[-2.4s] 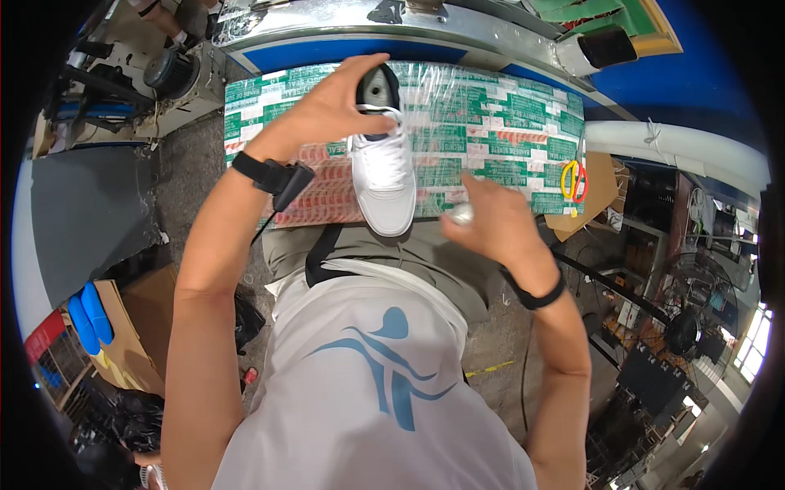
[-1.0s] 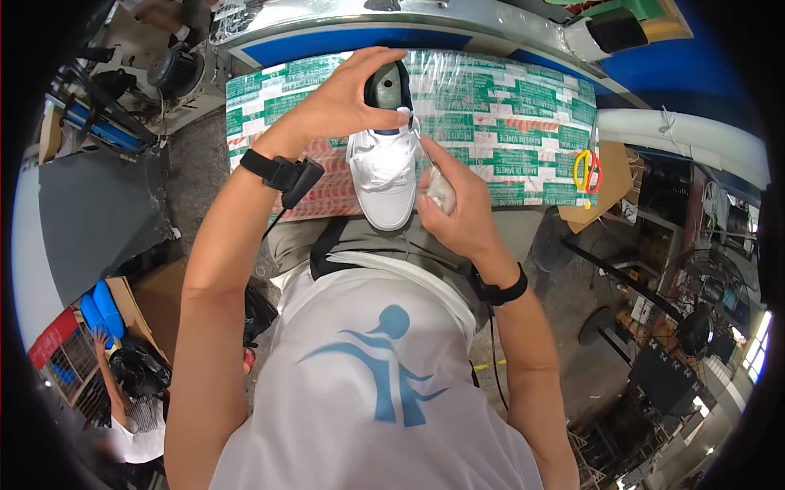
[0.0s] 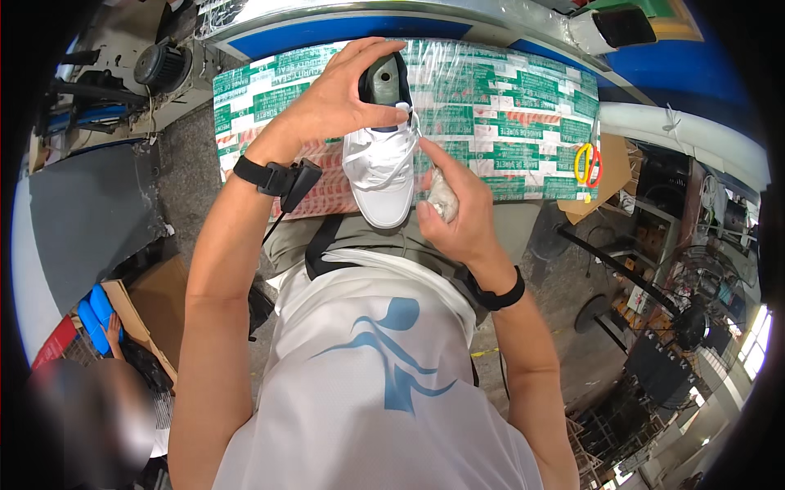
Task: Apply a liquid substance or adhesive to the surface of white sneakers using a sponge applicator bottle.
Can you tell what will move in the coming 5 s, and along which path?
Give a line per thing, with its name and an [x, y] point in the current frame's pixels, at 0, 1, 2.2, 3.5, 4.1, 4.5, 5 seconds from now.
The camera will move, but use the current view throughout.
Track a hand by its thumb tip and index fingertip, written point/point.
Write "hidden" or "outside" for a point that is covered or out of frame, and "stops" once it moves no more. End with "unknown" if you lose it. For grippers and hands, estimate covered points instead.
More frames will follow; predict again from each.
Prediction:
white sneaker: [383, 147] [385, 146] [382, 147] [269, 3] outside stops
white sneaker: hidden hidden hidden outside outside outside [383, 120]
white-handled applicator tool: [442, 196] [390, 220] [411, 237] [451, 150] [437, 160] [432, 158] [450, 142]
left hand: [397, 117]/[403, 46] [401, 121]/[406, 50] [396, 118]/[405, 50] [274, 17]/outside outside outside [397, 148]/[351, 103]
right hand: [413, 210]/[424, 144] [376, 226]/[394, 204] [389, 246]/[411, 227] [432, 151]/[449, 126] [422, 155]/[441, 142] [419, 157]/[438, 144] [435, 142]/[450, 130]

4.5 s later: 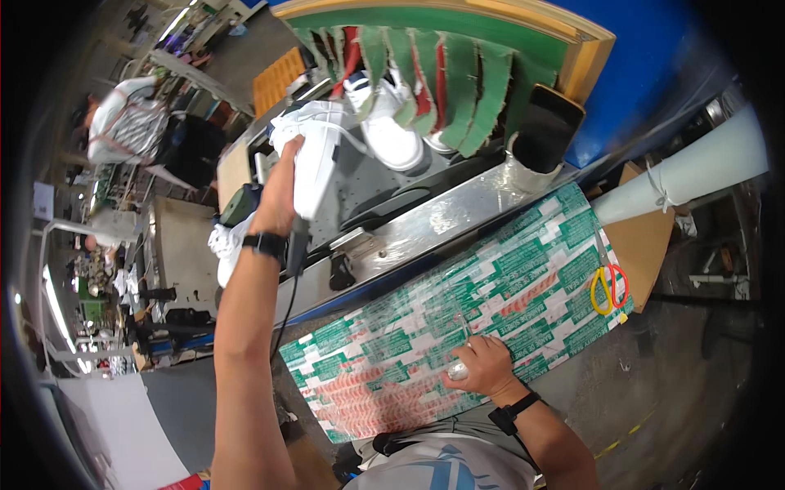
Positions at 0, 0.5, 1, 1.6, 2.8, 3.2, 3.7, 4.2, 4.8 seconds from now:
white sneaker: [313, 153] [395, 378] [390, 396] [390, 380] [394, 395] [397, 388] [401, 388] [409, 391] [411, 388]
white-handled applicator tool: [457, 369] [470, 347] [481, 391] [400, 425] [483, 473] [418, 435] [445, 462] [441, 458] [427, 449]
left hand: [303, 143]/[317, 147] [420, 383]/[376, 358] [353, 359]/[360, 357] [378, 362]/[347, 318] [391, 372]/[375, 317] [403, 369]/[383, 313] [401, 365]/[381, 312] [409, 370]/[392, 317] [412, 369]/[393, 316]
right hand: [447, 371]/[458, 356] [459, 351]/[465, 338] [463, 400]/[469, 364] [391, 431]/[384, 386] [469, 481]/[462, 434] [410, 436]/[397, 398] [428, 468]/[420, 425] [434, 455]/[424, 415] [421, 448]/[407, 414]

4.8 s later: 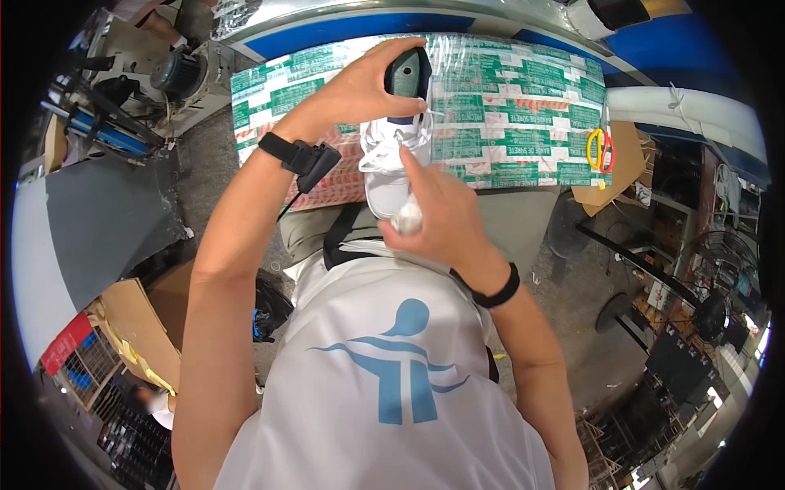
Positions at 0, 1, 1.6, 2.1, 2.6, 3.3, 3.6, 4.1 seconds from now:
white sneaker: [396, 140] [389, 134] [314, 76] outside outside outside outside hidden
white sneaker: outside outside outside outside outside [402, 114] [407, 124] [392, 125]
white-handled applicator tool: [407, 218] [430, 244] [441, 141] [434, 151] [426, 151] [458, 125] [474, 166] [419, 191]
left hand: [417, 106]/[422, 42] [388, 101]/[384, 33] [313, 65]/[284, 34] outside outside [412, 147]/[375, 94] [405, 102]/[408, 85] [370, 94]/[368, 97]
right hand: [390, 225]/[405, 149] [399, 250]/[414, 205] [426, 143]/[444, 118] [423, 151]/[441, 134] [411, 153]/[433, 136] [442, 121]/[459, 101] [459, 159]/[465, 141] [399, 195]/[423, 140]

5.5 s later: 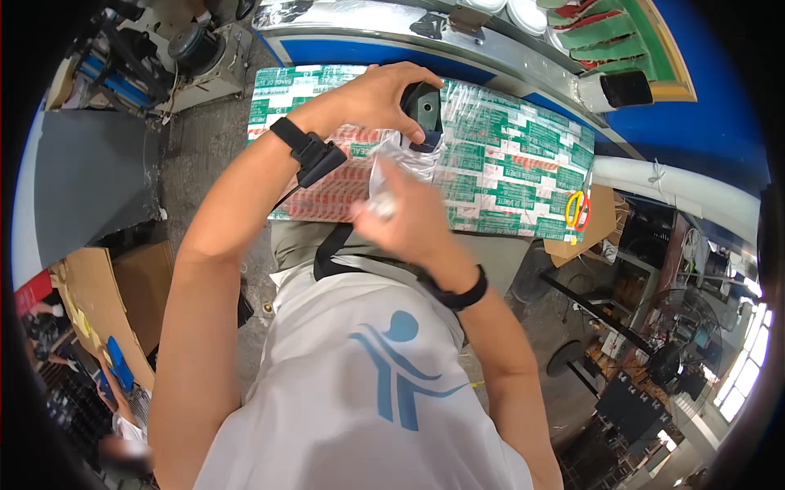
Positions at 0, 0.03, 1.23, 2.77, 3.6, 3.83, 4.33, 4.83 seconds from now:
white sneaker: [410, 153] [409, 159] [407, 173] [407, 177] [410, 177] stops
white-handled applicator tool: [383, 206] [361, 224] [444, 225] [425, 272] [440, 308] [420, 256] [399, 252] [370, 248]
left hand: [411, 139]/[441, 88] [410, 138]/[439, 88] [413, 150]/[436, 97] [424, 153]/[442, 101] stops
right hand: [357, 228]/[381, 167] [341, 242]/[358, 182] [430, 237]/[452, 174] [400, 281]/[425, 215] [413, 306]/[443, 237] [401, 263]/[433, 197] [385, 255]/[402, 212] [355, 260]/[385, 246]

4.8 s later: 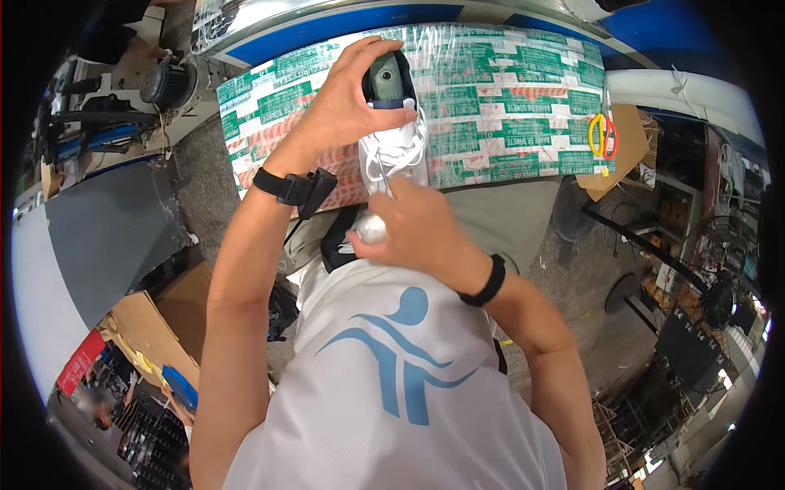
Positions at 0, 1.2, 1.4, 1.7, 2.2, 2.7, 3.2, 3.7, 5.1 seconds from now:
white sneaker: [392, 137] outside outside outside outside outside hidden hidden hidden
white sneaker: hidden outside outside outside [383, 6] [373, 126] [366, 128] [369, 115] [373, 133]
white-handled applicator tool: [370, 228] [446, 133] [448, 135] [441, 135] [469, 123] [497, 110] [391, 210] [358, 168] [438, 220]
left hand: [406, 114]/[400, 45] outside outside outside outside [391, 86]/[378, 80] outside [374, 97]/[388, 37] [383, 102]/[394, 40]
right hand: [358, 244]/[386, 221] [432, 130]/[451, 119] [432, 132]/[453, 121] [428, 135]/[447, 123] [454, 121]/[464, 109] [477, 109]/[486, 95] [373, 216]/[387, 132] [325, 199]/[345, 128] [411, 238]/[424, 157]

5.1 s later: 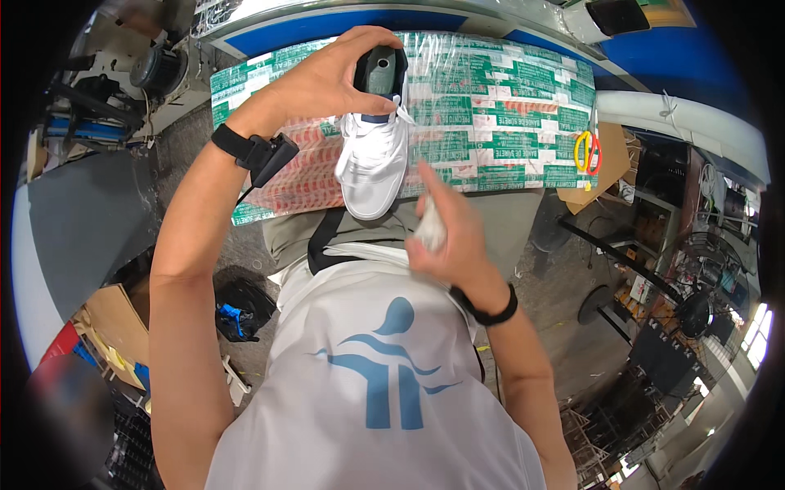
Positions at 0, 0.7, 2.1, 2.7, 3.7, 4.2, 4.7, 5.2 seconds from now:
white sneaker: [374, 137] [371, 139] [376, 138] [387, 140] outside hidden hidden hidden
white sneaker: outside outside outside outside outside outside outside [367, 113]
white-handled applicator tool: [429, 228] [404, 251] [408, 222] [396, 226] [438, 134] [434, 143] [429, 139] [447, 123]
left hand: [385, 107]/[403, 47] [388, 107]/[404, 46] [391, 110]/[408, 47] [384, 110]/[402, 48] outside outside outside [377, 143]/[330, 94]
right hand: [401, 243]/[421, 165] [377, 257]/[399, 170] [381, 235]/[399, 158] [374, 235]/[393, 164] [424, 134]/[443, 111] [417, 142]/[441, 127] [414, 141]/[437, 128] [429, 124]/[447, 101]

